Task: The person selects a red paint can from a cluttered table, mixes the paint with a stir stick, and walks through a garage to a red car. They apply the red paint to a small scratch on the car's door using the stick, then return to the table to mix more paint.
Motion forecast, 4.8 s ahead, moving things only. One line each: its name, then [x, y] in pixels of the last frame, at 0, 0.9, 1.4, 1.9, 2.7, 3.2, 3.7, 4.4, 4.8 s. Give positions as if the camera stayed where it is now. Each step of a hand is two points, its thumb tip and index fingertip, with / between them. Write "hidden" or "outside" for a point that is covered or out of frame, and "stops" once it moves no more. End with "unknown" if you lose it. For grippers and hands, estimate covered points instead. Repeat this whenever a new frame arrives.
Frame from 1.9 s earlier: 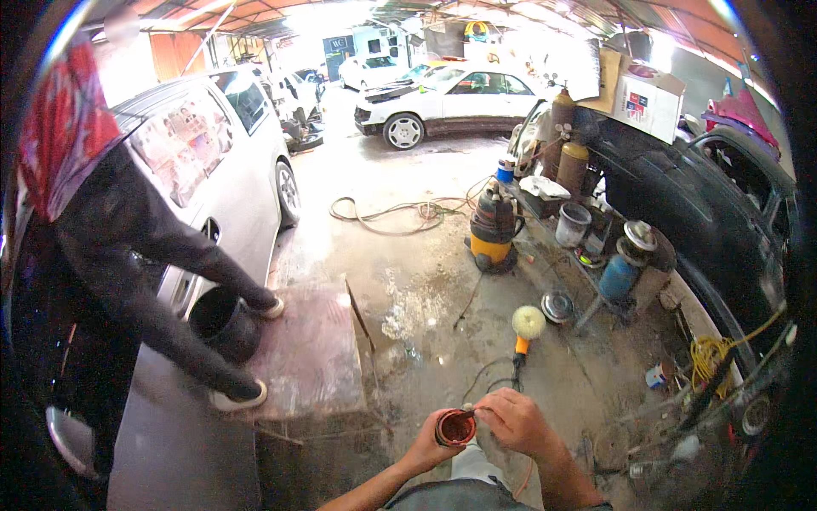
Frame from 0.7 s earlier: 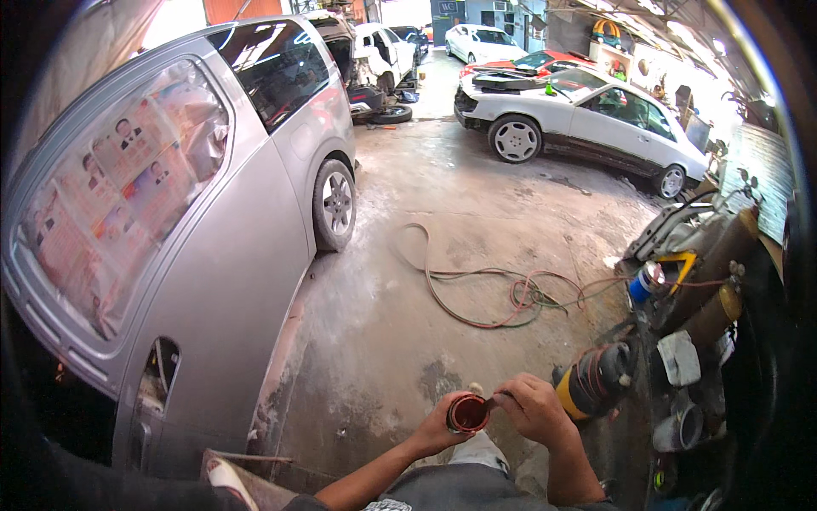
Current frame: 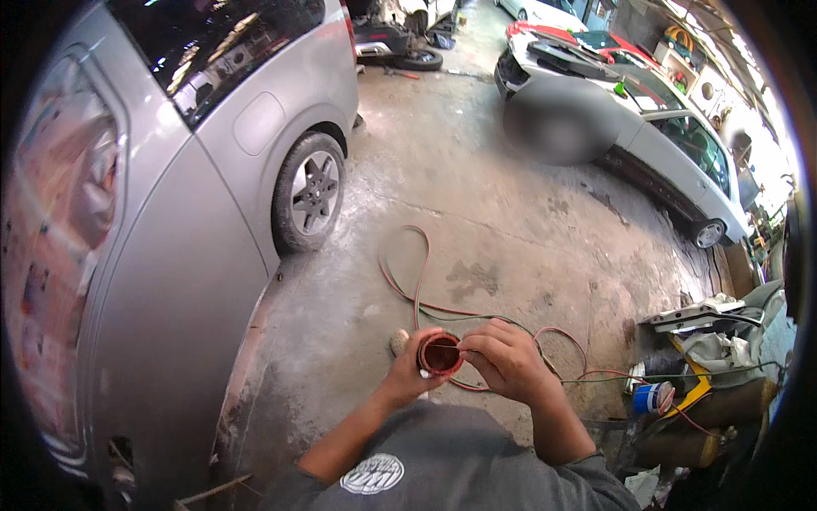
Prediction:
small can of red paint: [440, 355] [453, 86] [444, 52] [453, 36] [458, 14] [463, 9] [463, 6] [477, 0] outside
flat metal stir stick: [453, 347] [460, 54] [456, 47] [467, 27] [461, 13] [463, 7] [462, 4] outside outside
left hand: [450, 378]/[439, 331] [460, 97]/[448, 74] [447, 59]/[439, 46] [455, 39]/[451, 34] [460, 16]/[459, 14] [465, 12]/[464, 9] [466, 8]/[463, 5] [479, 2]/[477, 0] [480, 1]/outside
right hand: [463, 357]/[467, 349] [465, 59]/[465, 53] [465, 42]/[463, 44] [479, 23]/[478, 25] [476, 27]/[475, 28] [488, 34]/[488, 35] [480, 16]/[479, 20] [486, 17]/[487, 22] [487, 18]/[487, 21]

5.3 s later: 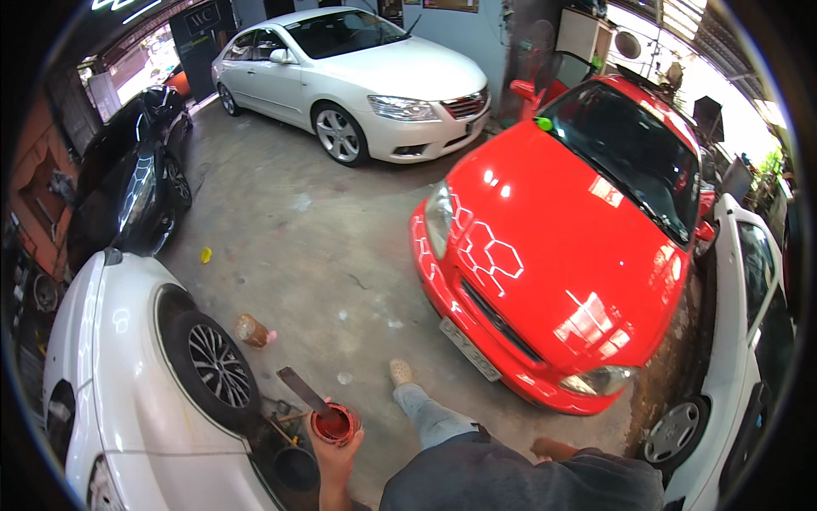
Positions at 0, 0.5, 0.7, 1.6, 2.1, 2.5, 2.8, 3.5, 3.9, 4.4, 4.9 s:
small can of red paint: [334, 424] [237, 236] [228, 199] [217, 106] [207, 104] [206, 90] [204, 84] [198, 77] [197, 74] [191, 74] [189, 70]
flat metal stir stick: [306, 393] [223, 221] [219, 190] [208, 101] [204, 102] [204, 89] [202, 83] [197, 76] [195, 73] [190, 73] [189, 70]
left hand: [362, 436]/[319, 406] [257, 238]/[233, 227] [242, 200]/[222, 195] [218, 107]/[211, 106] [211, 103]/[206, 102] [211, 90]/[205, 91] [209, 82]/[203, 84] [201, 76]/[197, 78] [200, 72]/[196, 74] [193, 73]/[190, 75] [191, 70]/[189, 70]
right hand: [525, 454]/[528, 456] [359, 263]/[363, 265] [301, 201]/[304, 203] [279, 151]/[282, 153] [260, 134]/[264, 136] [265, 127]/[270, 129] [251, 110]/[255, 111] [239, 98]/[241, 98] [230, 92]/[231, 93] [203, 85]/[204, 87] [203, 76]/[204, 78]

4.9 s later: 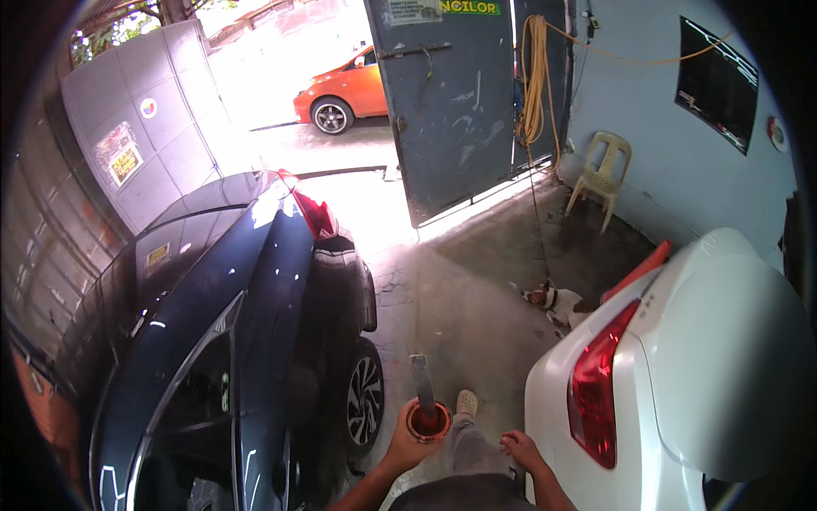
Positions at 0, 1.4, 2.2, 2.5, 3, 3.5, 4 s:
small can of red paint: [428, 420] [350, 140] [356, 117] [363, 111] [398, 95] [401, 90] [390, 90]
flat metal stir stick: [423, 386] [344, 133] [359, 113] [368, 108] [399, 92] [399, 87] [384, 88]
left hand: [445, 443]/[420, 404] [361, 142]/[346, 137] [360, 119]/[357, 114] [366, 113]/[366, 108] [400, 98]/[398, 94] [406, 91]/[400, 89] [396, 91]/[388, 89]
right hand: [503, 441]/[501, 439] [451, 231]/[454, 234] [404, 201]/[406, 205] [392, 193]/[393, 196] [424, 169]/[423, 170] [443, 126]/[447, 129] [405, 95]/[412, 94]

